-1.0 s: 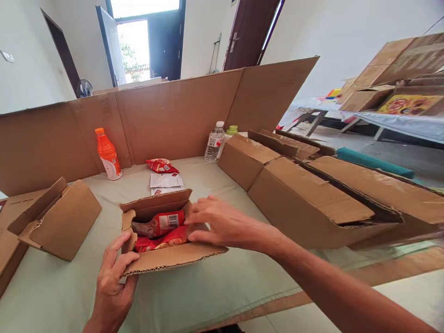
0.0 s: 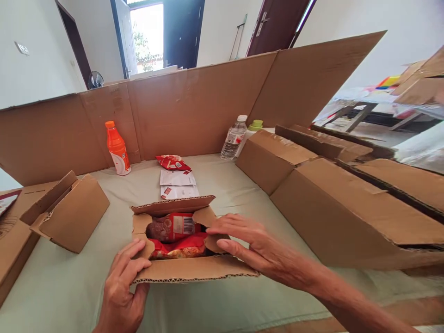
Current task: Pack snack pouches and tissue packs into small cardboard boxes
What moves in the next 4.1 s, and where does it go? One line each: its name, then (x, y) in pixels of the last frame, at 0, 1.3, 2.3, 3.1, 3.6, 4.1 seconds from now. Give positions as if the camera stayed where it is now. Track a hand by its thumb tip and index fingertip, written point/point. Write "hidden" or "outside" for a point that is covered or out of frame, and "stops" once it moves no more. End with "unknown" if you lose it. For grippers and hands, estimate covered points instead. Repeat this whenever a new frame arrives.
small taped cardboard box: (180, 242) (185, 229) (262, 230) (240, 159) (236, 168) (236, 168)
small plain cardboard box: (69, 213) (69, 213) (69, 213) (69, 213) (69, 213) (89, 236)
left hand: (139, 270)/(151, 266) (140, 249)/(149, 231) (170, 249)/(171, 226) unknown
right hand: (219, 241)/(206, 238) (219, 256)/(199, 224) (284, 249)/(272, 210) (240, 155)/(254, 146) (202, 231)/(198, 226) (197, 239)/(193, 231)

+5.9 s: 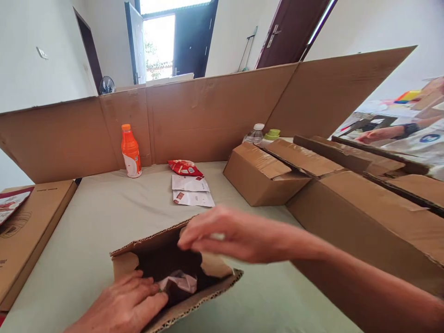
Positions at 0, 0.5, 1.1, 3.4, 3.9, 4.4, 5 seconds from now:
small plain cardboard box: (173, 276) (174, 272) (175, 267) (183, 273) (192, 289) (168, 267) (168, 272)
red snack bag: (185, 168) (185, 168) hidden (196, 168) (208, 259) (157, 264) (162, 268)
white pouch with maroon squares: (189, 183) (186, 181) (212, 174) (177, 268) hidden hidden hidden
pink and red snack pouch: (177, 285) (181, 283) (187, 280) (184, 287) (184, 287) (184, 287) hidden
right hand: (188, 241)/(177, 247) (187, 191)/(186, 183) (227, 178)/(215, 180) (210, 168)/(208, 171) (236, 237)/(218, 248) (182, 241)/(168, 250) (192, 248)/(178, 246)

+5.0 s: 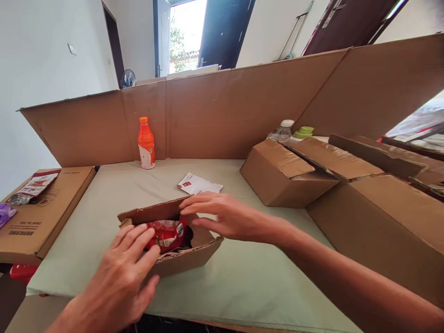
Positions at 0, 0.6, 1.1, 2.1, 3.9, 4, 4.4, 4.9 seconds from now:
small plain cardboard box: (170, 240) (165, 247) (164, 235) (401, 205) (412, 242) stops
smartphone in red case: hidden hidden hidden hidden hidden hidden outside (289, 286)
left hand: (145, 267)/(158, 254) (128, 251)/(128, 232) (130, 258)/(135, 234) (298, 264)/(303, 229) (267, 307)/(286, 295) (280, 313)/(290, 292) (308, 265)/(395, 330) (257, 260)/(316, 292)
right hand: (193, 225)/(181, 223) (191, 232)/(179, 207) (195, 262)/(183, 214) (344, 244)/(428, 231) unknown

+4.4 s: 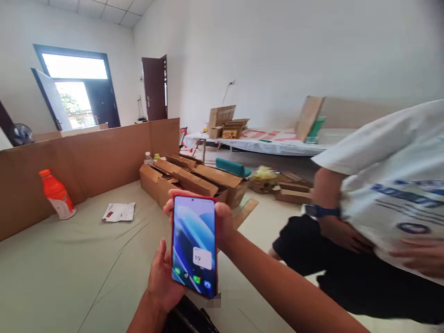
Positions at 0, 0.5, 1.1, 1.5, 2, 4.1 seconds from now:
smartphone in red case: (194, 245) (167, 254) (154, 254) (151, 257) (147, 257) hidden
left hand: (166, 236)/(201, 245) (151, 250)/(177, 249) (144, 253)/(154, 247) (141, 256)/(149, 251) (133, 258)/(152, 249) (199, 258)/(215, 263)
right hand: (220, 204)/(174, 194) (180, 207)/(162, 212) (166, 253)/(143, 238) (163, 251)/(142, 238) (170, 251)/(178, 264) (267, 198)/(245, 202)

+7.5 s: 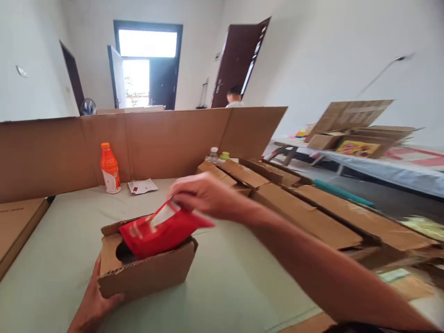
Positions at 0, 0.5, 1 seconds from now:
small plain cardboard box: (147, 259) (158, 259) hidden
red snack bag: (163, 229) (172, 190) (131, 188)
left hand: (123, 290)/(107, 249) (128, 301)/(109, 252) unknown
right hand: (173, 197)/(170, 206) (179, 176)/(179, 179) (158, 239)/(154, 249)

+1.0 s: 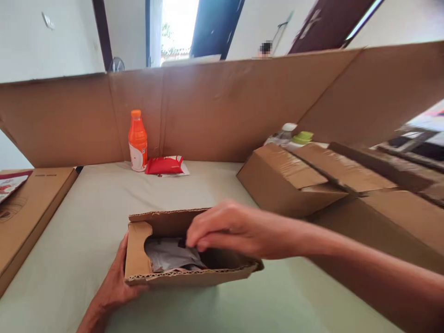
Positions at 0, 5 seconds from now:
small taped cardboard box: (284, 182) (221, 218)
right hand: (198, 238)/(189, 246) (256, 240)/(236, 236)

